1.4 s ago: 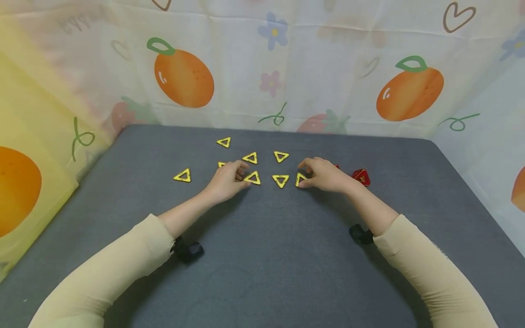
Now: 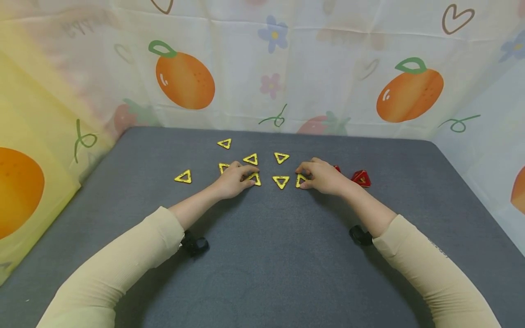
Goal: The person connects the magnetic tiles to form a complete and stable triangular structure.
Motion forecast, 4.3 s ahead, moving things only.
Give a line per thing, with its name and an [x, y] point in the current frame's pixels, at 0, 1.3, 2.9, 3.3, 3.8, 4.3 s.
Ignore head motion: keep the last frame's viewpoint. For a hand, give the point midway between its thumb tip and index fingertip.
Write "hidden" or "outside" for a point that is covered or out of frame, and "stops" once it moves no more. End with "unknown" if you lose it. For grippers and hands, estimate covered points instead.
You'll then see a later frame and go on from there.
yellow and red triangular magnetic tile: [254, 179] [267, 202] [281, 234] stops
left hand: [252, 177] [265, 196] [276, 229] stops

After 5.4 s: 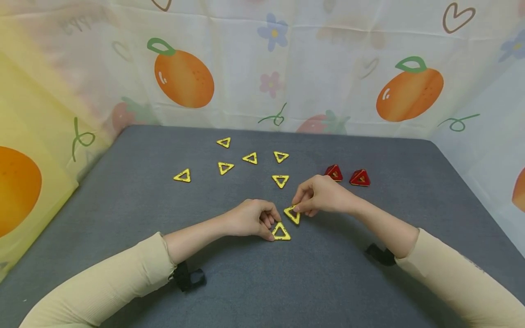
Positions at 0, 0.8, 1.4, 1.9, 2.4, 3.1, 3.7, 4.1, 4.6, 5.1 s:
yellow and red triangular magnetic tile: [293, 214] [290, 226] stops
left hand: [273, 231] [272, 231] [272, 230] [272, 229] [271, 230] [271, 225] [273, 180] [281, 176] stops
right hand: [289, 208] [288, 221] [282, 228] [280, 231] stops

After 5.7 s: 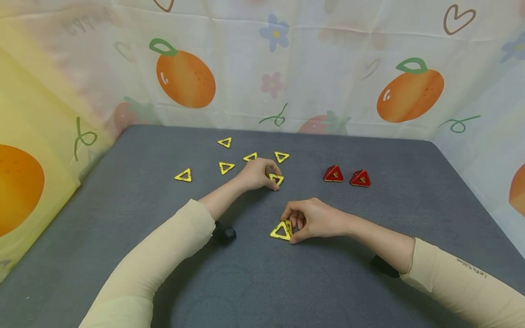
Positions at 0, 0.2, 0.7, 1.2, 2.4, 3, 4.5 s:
yellow and red triangular magnetic tile: [276, 179] [270, 184] [266, 202] [269, 215] [277, 225] stops
left hand: [275, 182] [270, 185] [265, 204] [267, 217] [276, 229] [278, 230] [273, 207]

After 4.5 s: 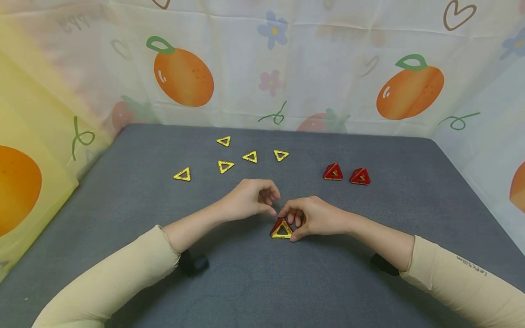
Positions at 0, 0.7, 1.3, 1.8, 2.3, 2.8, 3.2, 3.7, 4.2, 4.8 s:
yellow and red triangular magnetic tile: [281, 155] [281, 155] [281, 155] [281, 155] [281, 156] [280, 161] [275, 160] [278, 166] [286, 189] [287, 217]
left hand: [273, 206] [275, 149] [276, 149] [278, 154] [276, 158] [276, 157] [275, 159] [274, 167] [280, 186] [279, 214]

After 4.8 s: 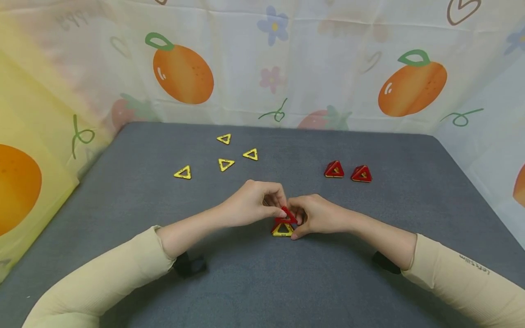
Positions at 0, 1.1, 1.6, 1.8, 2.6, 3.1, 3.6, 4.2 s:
yellow and red triangular magnetic tile: [287, 216] [284, 228] [283, 225] [283, 225] [284, 226] [284, 227] [284, 222] [293, 186]
left hand: [280, 212] [278, 225] [276, 228] [276, 230] [274, 231] [274, 231] [275, 227] [284, 190]

